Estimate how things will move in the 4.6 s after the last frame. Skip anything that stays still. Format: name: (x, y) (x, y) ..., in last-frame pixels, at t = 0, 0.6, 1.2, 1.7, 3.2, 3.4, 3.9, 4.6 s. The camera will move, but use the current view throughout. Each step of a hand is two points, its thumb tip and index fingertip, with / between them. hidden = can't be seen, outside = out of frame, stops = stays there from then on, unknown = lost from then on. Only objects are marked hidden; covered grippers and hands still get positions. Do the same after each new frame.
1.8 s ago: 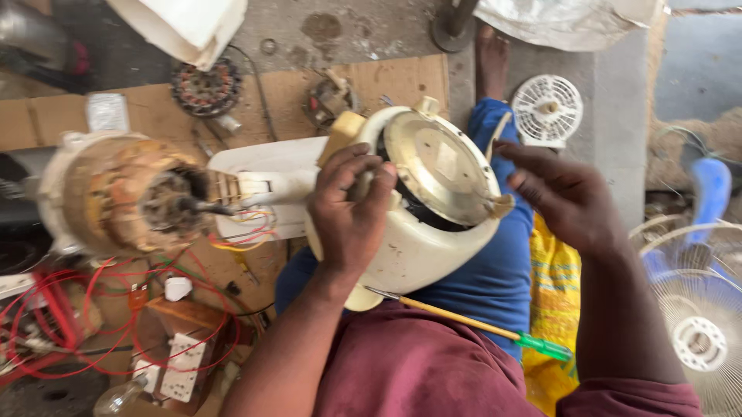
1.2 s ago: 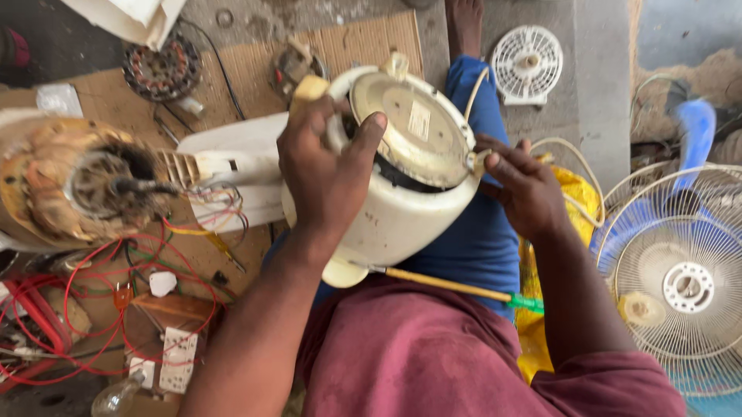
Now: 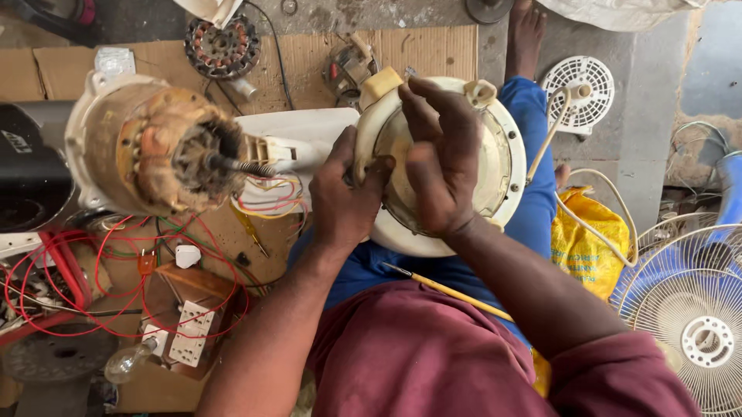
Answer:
cream rice cooker with metal base plate: (438, 164) (421, 167) (418, 165) (430, 161) (428, 163) (440, 160) (434, 155) (435, 154)
long yellow screwdriver with green handle: (470, 300) (470, 300) (538, 323) (645, 332) (632, 254) (610, 337) (603, 307) (609, 254)
left hand: (386, 163)/(368, 140) (375, 161)/(363, 133) (405, 151)/(387, 120) (407, 146)/(389, 117) (406, 149)/(385, 120) (419, 168)/(389, 118) (410, 178)/(389, 119) (409, 176)/(386, 128)
right hand: (397, 160)/(410, 103) (564, 269)/(555, 273) (613, 363)/(616, 340) outside/(729, 344) (586, 252)/(603, 247) (549, 301)/(568, 292) (577, 312)/(595, 300) (578, 270)/(592, 246)

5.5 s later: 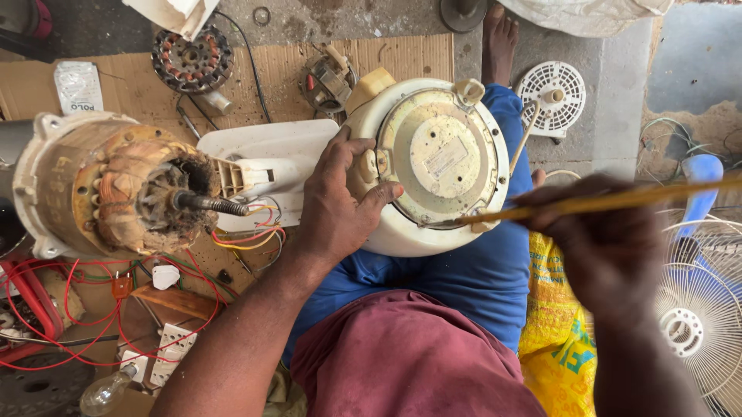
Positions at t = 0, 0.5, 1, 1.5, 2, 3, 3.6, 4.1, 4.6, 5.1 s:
cream rice cooker with metal base plate: (424, 167) (429, 164) (427, 165) (424, 167) (422, 163) (426, 164) (423, 171) (416, 172) (405, 168) (407, 166)
long yellow screwdriver with green handle: (620, 199) (598, 323) (615, 268) (605, 190) (581, 142) (592, 333) (603, 311) (584, 276) (460, 83) (447, 160)
left hand: (398, 188)/(370, 141) (415, 217)/(376, 137) (411, 207)/(373, 141) (403, 203)/(370, 142) (402, 197)/(370, 142) (410, 201)/(372, 143) (412, 205)/(371, 147) (409, 207)/(368, 144) (408, 201)/(366, 139) (396, 197)/(364, 138)
right hand: (550, 213)/(570, 187) (511, 288)/(524, 281) (523, 255)/(537, 243) (494, 214)/(507, 198) (481, 191)/(491, 167) (523, 294)/(531, 287) (517, 285)/(532, 272) (443, 252)/(452, 245) (418, 165)/(424, 154) (394, 214)/(394, 204)

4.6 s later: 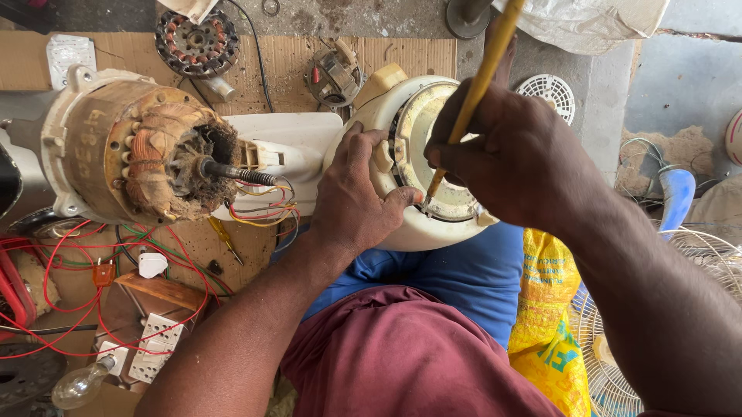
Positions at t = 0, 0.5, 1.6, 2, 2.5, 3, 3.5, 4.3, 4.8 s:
long yellow screwdriver with green handle: (485, 75) (475, 146) (415, 103) (424, 50) (485, 64) (503, 84) (590, 70) (573, 70) (667, 49)
left hand: (418, 194)/(382, 130) (406, 190)/(380, 130) (410, 193)/(383, 131) (414, 189)/(379, 129) (401, 172)/(373, 124) (411, 157)/(395, 123) (365, 199)/(367, 186) (330, 210)/(346, 238) (415, 147)/(370, 106)
right hand: (439, 154)/(445, 144) (420, 197)/(420, 188) (417, 193)/(412, 176) (419, 165)/(413, 149) (447, 148)/(439, 138) (445, 174)/(446, 165) (487, 150)/(476, 132) (492, 136)/(484, 114) (606, 110)/(595, 111)

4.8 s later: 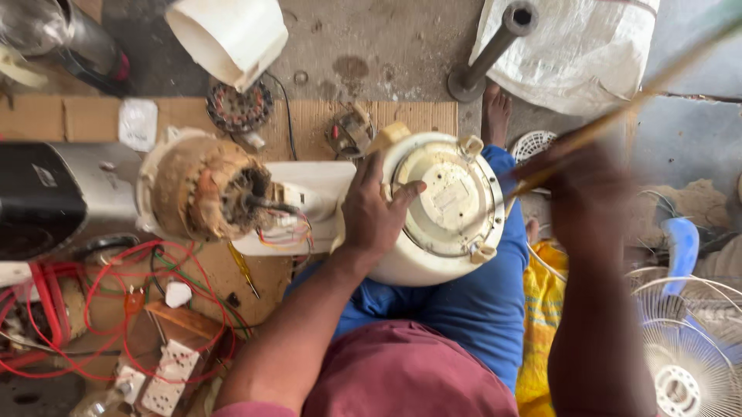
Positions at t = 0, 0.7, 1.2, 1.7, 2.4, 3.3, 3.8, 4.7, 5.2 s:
cream rice cooker with metal base plate: (427, 206) (431, 202) (431, 229) (415, 249) (410, 242) (425, 236) (423, 236) (426, 233) (418, 238)
long yellow screwdriver with green handle: (626, 107) (473, 197) (516, 182) (589, 97) (576, 232) (541, 171) (531, 189) (591, 172) (528, 146)
left hand: (422, 182)/(385, 146) (420, 178)/(402, 163) (405, 240)/(386, 212) (407, 303)/(389, 276) (409, 281)/(376, 235) (421, 207)/(387, 156) (419, 205)/(386, 157) (410, 211)/(379, 152) (395, 218)/(354, 170)
right hand: (582, 153)/(574, 155) (478, 259)/(495, 240) (562, 238)/(550, 225) (601, 129)/(517, 145) (605, 250)/(500, 249) (565, 173)/(488, 197) (538, 198)/(475, 206) (670, 142)/(566, 182) (505, 167)/(443, 199)

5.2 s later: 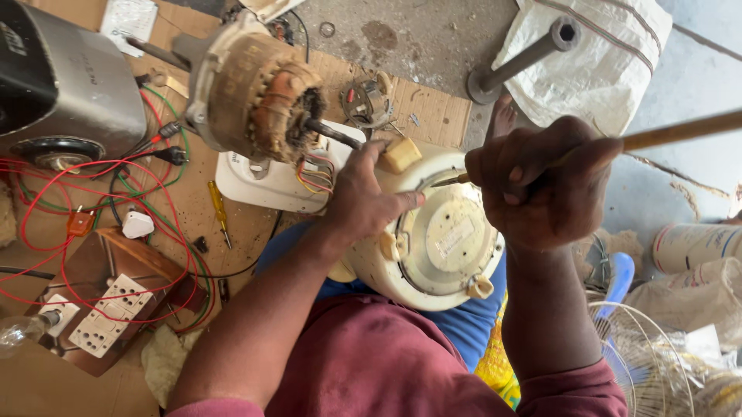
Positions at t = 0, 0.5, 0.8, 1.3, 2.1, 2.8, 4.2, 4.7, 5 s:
cream rice cooker with metal base plate: (424, 226) (418, 227) (414, 229) (411, 228) (416, 225) (414, 225) (408, 223) (414, 222) (422, 227)
long yellow screwdriver with green handle: (649, 138) (577, 98) (574, 216) (575, 258) (623, 150) (591, 127) (574, 271) (587, 273) (590, 219)
left hand: (420, 198)/(385, 143) (418, 206)/(382, 148) (417, 206)/(385, 153) (414, 205)/(381, 162) (423, 218)/(383, 152) (423, 222)/(377, 157) (419, 203)/(381, 152) (423, 210)/(387, 154) (425, 215)/(389, 157)
right hand: (618, 153)/(530, 175) (522, 130)/(479, 172) (525, 213)/(487, 220) (548, 232)/(498, 238) (642, 115)/(570, 167) (564, 97)/(515, 158) (582, 236)/(537, 270) (588, 238)/(538, 275) (650, 208)/(599, 251)

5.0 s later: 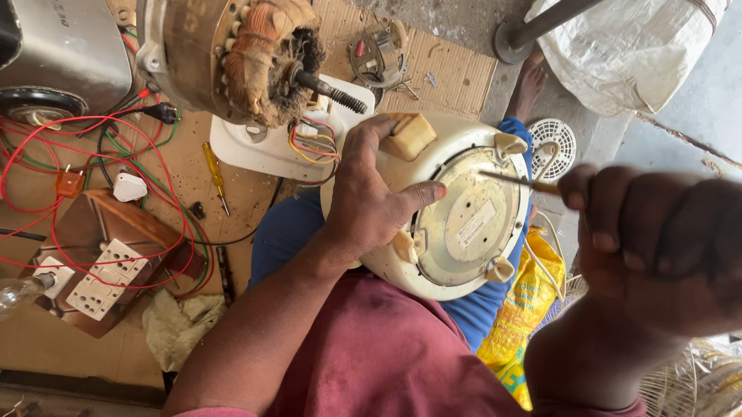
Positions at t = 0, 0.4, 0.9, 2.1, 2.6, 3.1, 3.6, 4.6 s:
long yellow screwdriver with green handle: (649, 208) (658, 184) (642, 197) (557, 322) (511, 309) (592, 345) (609, 289) (564, 274)
left hand: (439, 191)/(401, 120) (441, 192)/(396, 121) (445, 194)/(396, 119) (432, 186)/(393, 119) (427, 181)/(389, 114) (425, 169)/(383, 107) (420, 169)/(392, 108) (408, 158)/(367, 105)
right hand: (738, 201)/(654, 249) (635, 138)/(579, 215) (592, 166)/(547, 220) (542, 288)/(504, 289) (493, 286)/(469, 280) (570, 266)/(520, 255) (556, 218)/(517, 206) (473, 191)/(471, 175)

